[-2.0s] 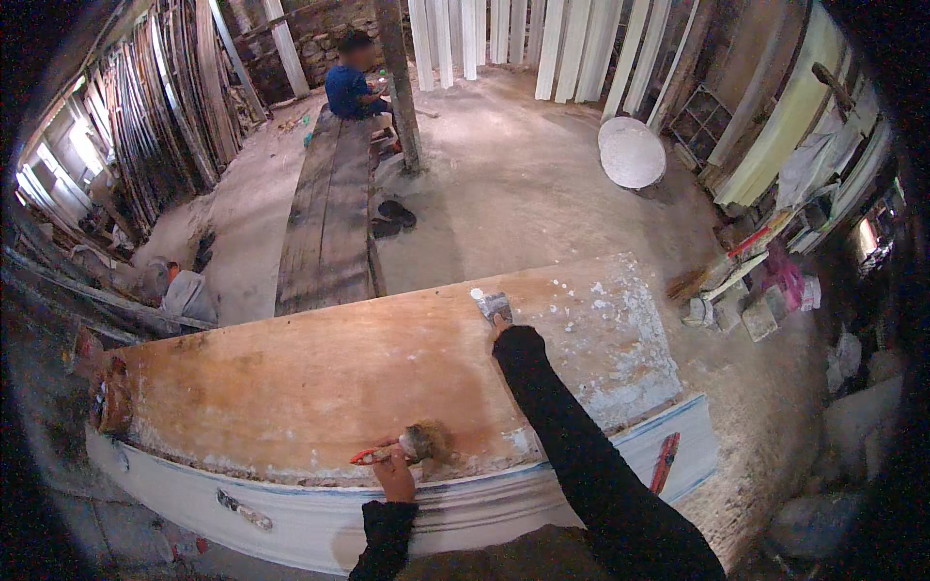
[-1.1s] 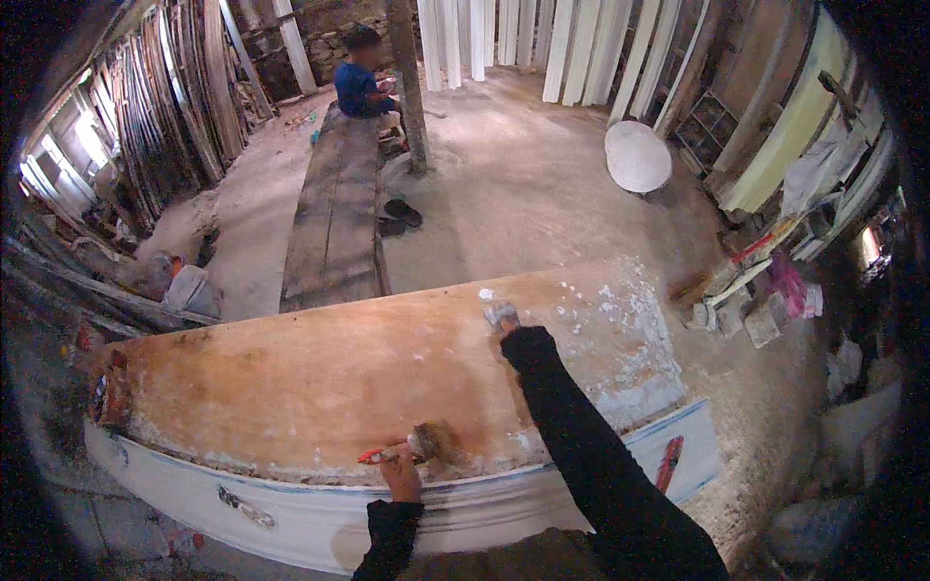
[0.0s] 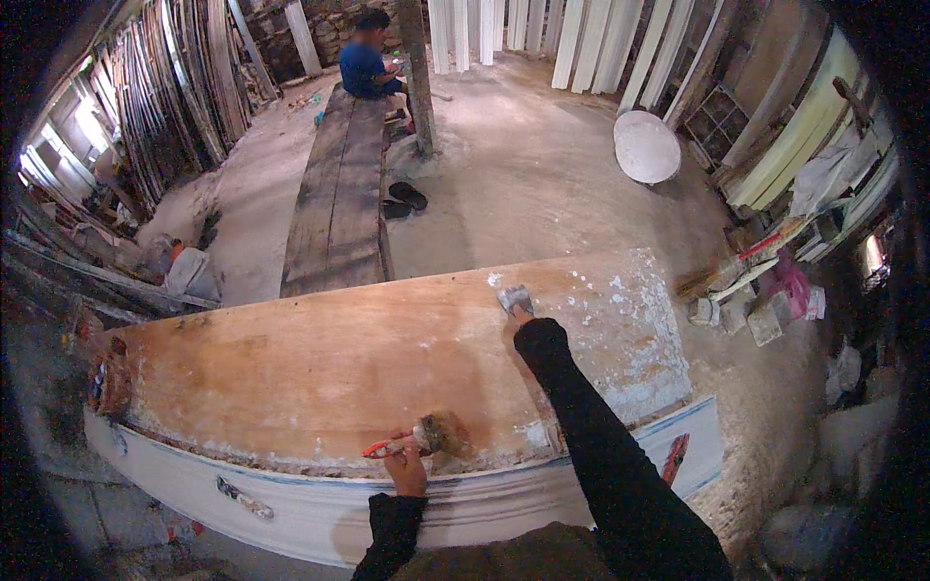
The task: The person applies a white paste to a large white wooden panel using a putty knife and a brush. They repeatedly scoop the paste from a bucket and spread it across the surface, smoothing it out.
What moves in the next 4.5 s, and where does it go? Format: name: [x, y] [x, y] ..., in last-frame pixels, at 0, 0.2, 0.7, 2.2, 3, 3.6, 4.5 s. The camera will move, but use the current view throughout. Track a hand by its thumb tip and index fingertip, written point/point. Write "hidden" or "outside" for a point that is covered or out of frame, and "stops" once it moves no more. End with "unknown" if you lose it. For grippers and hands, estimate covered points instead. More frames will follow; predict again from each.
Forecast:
red-handled paintbrush: [414, 439] [414, 438] [413, 439] [443, 284] [430, 382] [412, 428] [411, 425]
metal putty knife: [516, 301] [519, 290] [511, 301] [598, 380] [598, 420] [508, 419] [660, 388]
left hand: [408, 439]/[407, 435] [410, 439]/[409, 434] [410, 440]/[405, 433] [449, 282]/[449, 278] [433, 383]/[431, 378] [417, 428]/[417, 422] [412, 424]/[410, 417]
right hand: [519, 315]/[516, 302] [513, 303]/[509, 290] [506, 310]/[502, 295] [610, 418]/[603, 396] [609, 440]/[603, 424] [522, 418]/[525, 411] [655, 392]/[667, 389]

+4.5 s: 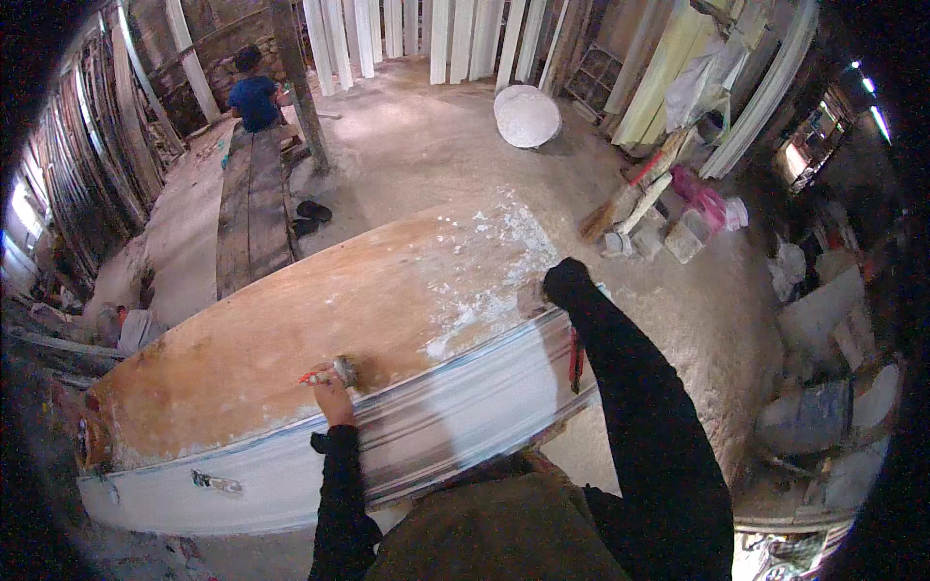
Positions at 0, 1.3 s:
red-handled paintbrush: [331, 373] [398, 294]
metal putty knife: [541, 292] [580, 275]
left hand: [331, 371]/[330, 367] [417, 298]/[409, 291]
right hand: [536, 296]/[548, 291] [602, 293]/[599, 295]

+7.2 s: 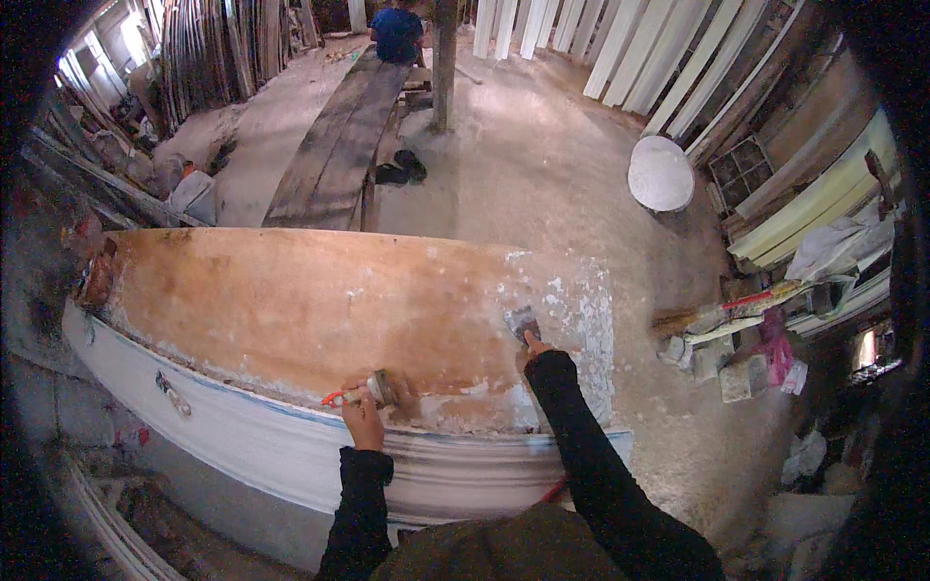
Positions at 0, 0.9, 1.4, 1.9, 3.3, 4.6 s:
red-handled paintbrush: [366, 391] [364, 391] [366, 391] [367, 392] [542, 296] [465, 340]
metal putty knife: [523, 325] [508, 328] [503, 331] [488, 326] [572, 363] [572, 389]
left hand: [363, 390]/[366, 389] [364, 388]/[365, 384] [364, 388]/[370, 385] [363, 389]/[370, 386] [548, 307]/[546, 298] [474, 347]/[473, 338]
right hand: [523, 351]/[516, 332] [510, 351]/[512, 334] [503, 355]/[505, 338] [486, 357]/[492, 345] [588, 397]/[585, 380] [587, 426]/[580, 403]

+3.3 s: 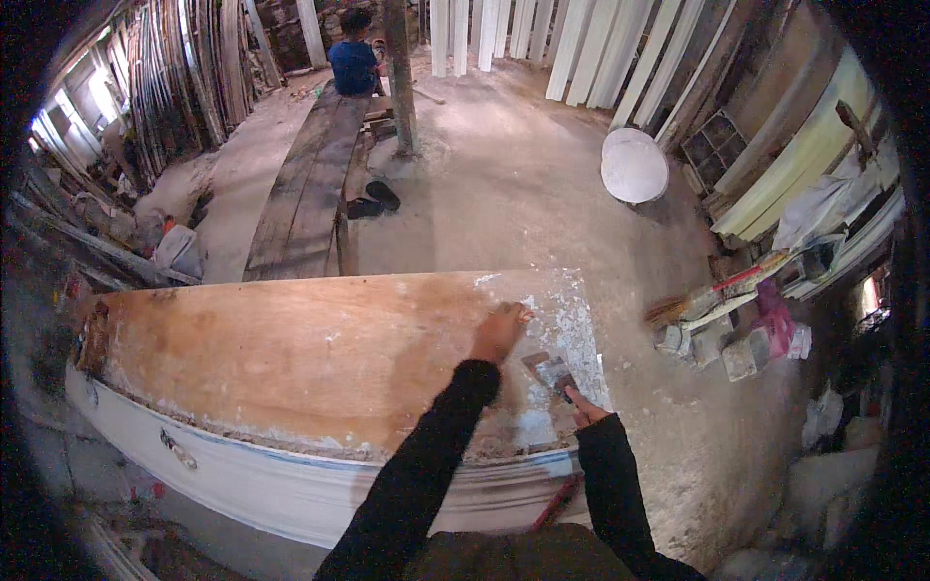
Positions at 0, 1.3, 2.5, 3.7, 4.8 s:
red-handled paintbrush: [513, 311] [439, 367] [329, 417] stops
metal putty knife: [552, 373] [554, 400] [482, 413] [499, 408] [526, 409]
left hand: [520, 320]/[517, 311] [449, 372]/[447, 363] [330, 421]/[330, 418] [328, 419]/[331, 415] [326, 417]/[327, 411]
right hand: [573, 406]/[568, 388] [575, 435]/[564, 413] [490, 427]/[511, 426] [519, 417]/[509, 404] [533, 418]/[537, 410]

